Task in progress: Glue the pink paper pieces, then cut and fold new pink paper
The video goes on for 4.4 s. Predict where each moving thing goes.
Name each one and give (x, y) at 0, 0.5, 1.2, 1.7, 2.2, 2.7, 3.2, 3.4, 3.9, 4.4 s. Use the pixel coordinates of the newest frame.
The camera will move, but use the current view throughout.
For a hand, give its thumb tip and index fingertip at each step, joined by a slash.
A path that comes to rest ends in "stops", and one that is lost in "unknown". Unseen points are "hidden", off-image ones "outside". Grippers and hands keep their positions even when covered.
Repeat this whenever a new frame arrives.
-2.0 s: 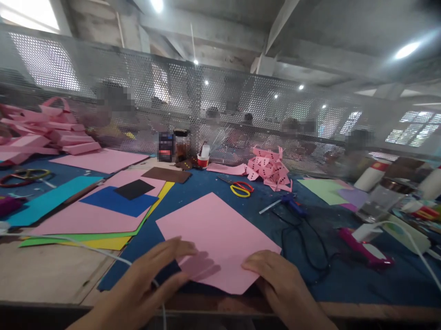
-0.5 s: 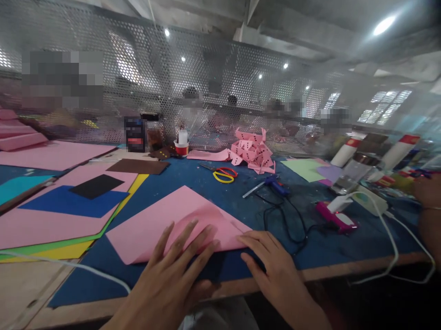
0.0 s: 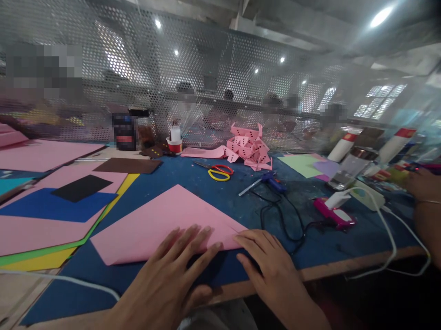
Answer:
left hand: (208, 282)/(222, 248) (210, 281)/(220, 238) (212, 271)/(220, 231) (212, 267)/(219, 227) stops
right hand: (244, 254)/(234, 240) (250, 251)/(242, 236) (254, 247)/(249, 230) (262, 242)/(255, 228) (260, 243)/(255, 231) (260, 243)/(254, 231) stops

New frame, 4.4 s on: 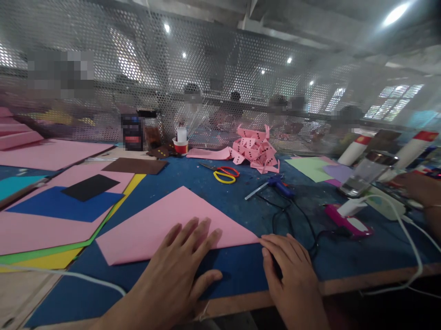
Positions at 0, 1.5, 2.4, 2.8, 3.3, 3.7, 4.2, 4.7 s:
pink paper sheet: (175, 224) (176, 225) (175, 224) (175, 225) (174, 226) (170, 227) (168, 228) (167, 228)
left hand: (216, 272)/(222, 232) (215, 287)/(221, 242) (213, 302)/(223, 249) stops
right hand: (267, 251)/(261, 242) (266, 251)/(260, 243) (265, 251)/(260, 243) (266, 251)/(260, 244) (265, 250)/(261, 240) (231, 239)/(228, 244) (228, 244)/(226, 244) (240, 242)/(236, 243)

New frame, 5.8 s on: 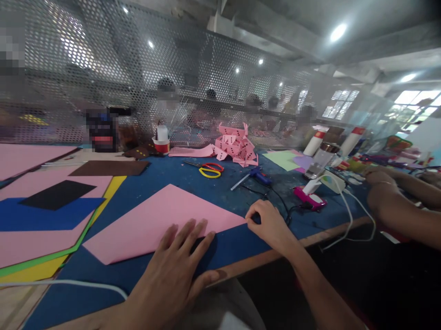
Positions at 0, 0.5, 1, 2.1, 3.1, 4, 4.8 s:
pink paper sheet: (162, 223) (164, 219) (167, 217) (168, 217) (170, 215) (170, 218) (169, 222)
left hand: (213, 272)/(216, 234) (212, 258)/(216, 233) (209, 227)/(211, 233) (203, 231)/(210, 230) (182, 238)/(191, 238) (161, 246)/(168, 246) (138, 254)/(146, 254)
right hand: (253, 218)/(250, 221) (240, 231)/(232, 231) (232, 235)/(224, 235) (233, 233)/(220, 233) stops

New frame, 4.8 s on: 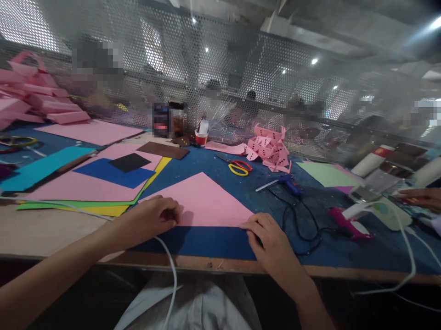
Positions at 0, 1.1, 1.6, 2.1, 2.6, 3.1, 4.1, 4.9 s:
pink paper sheet: (198, 203) (197, 203) (198, 203) (198, 204) (197, 203) (197, 204) (204, 195) (226, 163)
left hand: (171, 221)/(176, 223) (155, 221)/(158, 223) (160, 217)/(154, 221) (155, 220)/(153, 222) (160, 200)/(160, 193) (161, 201)/(163, 194) (166, 186)/(167, 171) (198, 157)/(198, 161)
right hand: (253, 232)/(238, 226) (253, 232)/(239, 228) (253, 231)/(240, 229) (254, 232)/(240, 229) (254, 231)/(240, 228) (253, 231)/(240, 229) (231, 196)/(231, 182) (245, 166)/(245, 170)

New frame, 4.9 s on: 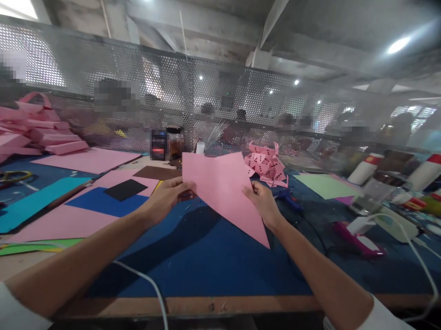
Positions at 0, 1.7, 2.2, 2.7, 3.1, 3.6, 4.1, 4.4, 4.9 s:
pink paper sheet: (224, 185) (239, 254) (251, 219) (237, 212) (220, 204) (229, 203) (230, 173) (218, 230) (210, 251)
left hand: (196, 182)/(196, 184) (225, 201)/(234, 196) (212, 217)/(222, 212) (202, 195)/(204, 193) (203, 174)/(205, 172) (202, 241)/(215, 206) (201, 177)/(204, 175) (165, 244)/(192, 233) (153, 271)/(189, 247)

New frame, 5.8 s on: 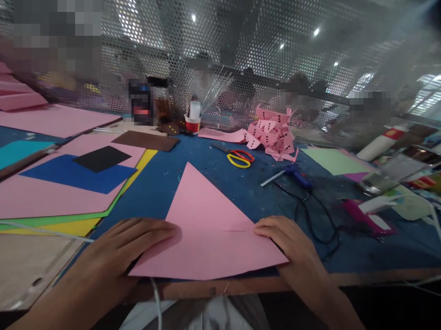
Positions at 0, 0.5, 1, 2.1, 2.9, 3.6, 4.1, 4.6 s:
pink paper sheet: (207, 234) (206, 235) (205, 234) (205, 208) (211, 207) stops
right hand: (275, 241)/(256, 236) (268, 237)/(257, 232) (271, 240)/(258, 233) (263, 228)/(261, 226) (258, 224)/(263, 230) stops

